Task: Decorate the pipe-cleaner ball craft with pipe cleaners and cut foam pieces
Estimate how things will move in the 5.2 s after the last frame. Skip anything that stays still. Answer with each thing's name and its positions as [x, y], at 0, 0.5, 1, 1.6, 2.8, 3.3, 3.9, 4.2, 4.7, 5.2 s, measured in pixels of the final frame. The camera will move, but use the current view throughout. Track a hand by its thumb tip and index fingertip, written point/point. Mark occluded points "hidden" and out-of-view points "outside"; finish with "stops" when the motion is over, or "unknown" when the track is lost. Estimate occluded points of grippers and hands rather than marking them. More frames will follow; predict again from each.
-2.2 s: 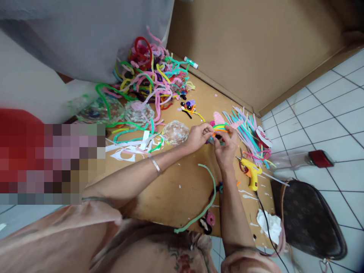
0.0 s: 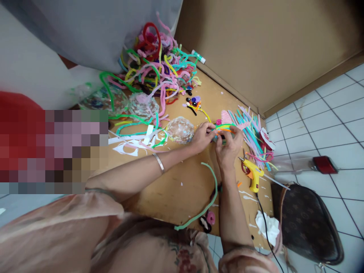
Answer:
left hand: [216, 132]/[215, 130] [217, 135]/[219, 134] [217, 135]/[220, 133] [217, 135]/[219, 133] [219, 135]/[221, 133] [216, 134]/[216, 133] [215, 132]/[215, 131] [216, 133]/[216, 134] [216, 133]/[215, 133] [213, 128]/[215, 121]

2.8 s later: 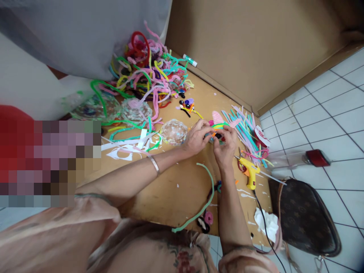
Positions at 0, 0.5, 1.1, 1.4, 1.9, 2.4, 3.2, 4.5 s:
left hand: [212, 135]/[214, 133] [210, 134]/[210, 133] [209, 132]/[208, 131] [209, 133]/[210, 135] [210, 133]/[209, 133] [206, 129]/[209, 122] [209, 134]/[210, 126] [213, 134]/[210, 126]

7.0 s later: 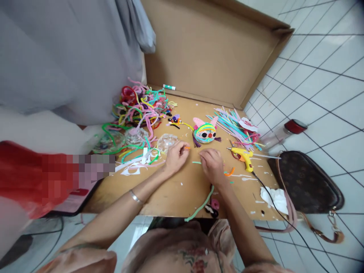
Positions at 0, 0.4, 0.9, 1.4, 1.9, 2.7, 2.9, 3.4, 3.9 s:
left hand: [186, 150]/[189, 151] [180, 156]/[186, 157] [180, 164]/[182, 167] [181, 159]/[186, 160] [184, 158]/[187, 157] [188, 160]/[190, 161] [188, 161]/[191, 162] [189, 152]/[191, 147] [199, 137]/[191, 129]
right hand: [204, 157]/[197, 156] [215, 165]/[210, 164] [211, 166]/[207, 166] [208, 166]/[205, 167] [209, 164]/[208, 173] [203, 168]/[199, 168] [203, 167]/[199, 169] [222, 144]/[219, 143] [221, 135]/[216, 132]

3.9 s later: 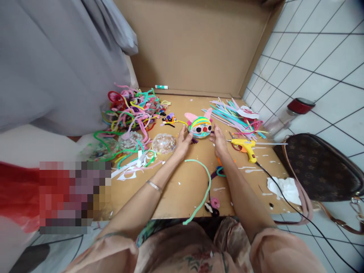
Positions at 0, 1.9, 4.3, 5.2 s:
left hand: [193, 132]/[186, 125] [190, 141]/[188, 136] [204, 155]/[212, 156] [233, 122]/[221, 109]
right hand: [216, 127]/[212, 124] [236, 123]/[235, 120] unknown

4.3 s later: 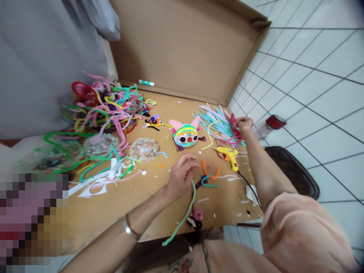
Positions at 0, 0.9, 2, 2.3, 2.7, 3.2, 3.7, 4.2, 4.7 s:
small red foam piece: hidden [218, 128] [192, 166] [188, 170] [184, 169] [182, 166] [191, 168] [189, 161] [189, 162]
large red foam cutout: hidden [243, 111] [232, 161] [234, 137] [232, 126] stops
left hand: [190, 167]/[199, 167] [222, 136]/[211, 120] [187, 163]/[186, 163] [187, 167]/[182, 165] [181, 165]/[179, 169] [176, 167]/[180, 165] [185, 168]/[187, 162] [179, 165]/[183, 167] [184, 166]/[178, 160]

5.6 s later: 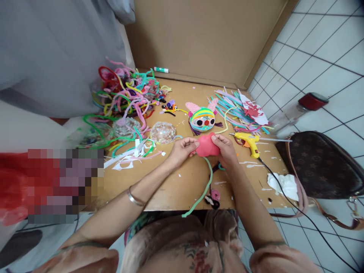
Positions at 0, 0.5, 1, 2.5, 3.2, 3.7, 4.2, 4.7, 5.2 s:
small red foam piece: [207, 146] [201, 160] [199, 154] [206, 153] [206, 153] [207, 154] [203, 144] [203, 141] [198, 136]
red-handled scissors: hidden hidden hidden hidden [241, 137] [244, 137] [225, 146] [232, 142] [221, 128]
left hand: [202, 144]/[199, 146] [201, 146]/[200, 147] [196, 142]/[197, 145] [202, 146]/[198, 149] [201, 145]/[198, 149] [201, 146]/[198, 149] [197, 142]/[195, 142] [194, 141]/[192, 140] [192, 140]/[190, 132]
right hand: [211, 137]/[212, 141] [198, 149]/[203, 153] [196, 149]/[200, 148] [250, 145]/[250, 138] [238, 143]/[239, 143] [254, 136]/[249, 138] [224, 149]/[223, 145] [229, 147]/[232, 137] [230, 139]/[214, 126]

